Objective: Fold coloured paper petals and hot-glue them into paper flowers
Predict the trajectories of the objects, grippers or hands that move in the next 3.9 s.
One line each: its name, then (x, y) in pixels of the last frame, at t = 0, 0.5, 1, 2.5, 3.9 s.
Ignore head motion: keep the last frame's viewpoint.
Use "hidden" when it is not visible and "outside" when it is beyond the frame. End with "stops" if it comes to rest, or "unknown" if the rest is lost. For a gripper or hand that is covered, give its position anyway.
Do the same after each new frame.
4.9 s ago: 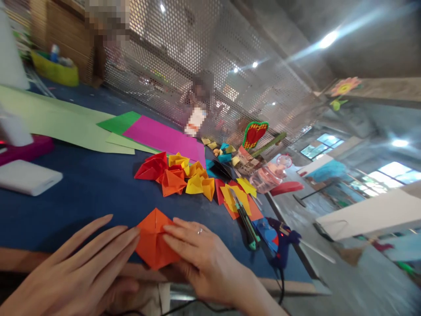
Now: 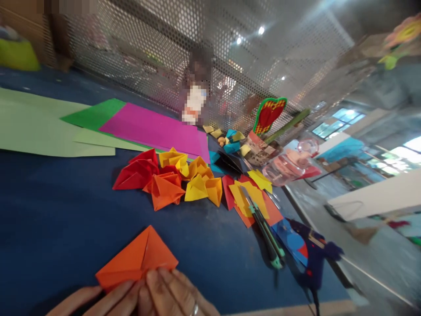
orange paper square: hidden hidden (140, 286) (168, 180) (169, 168)

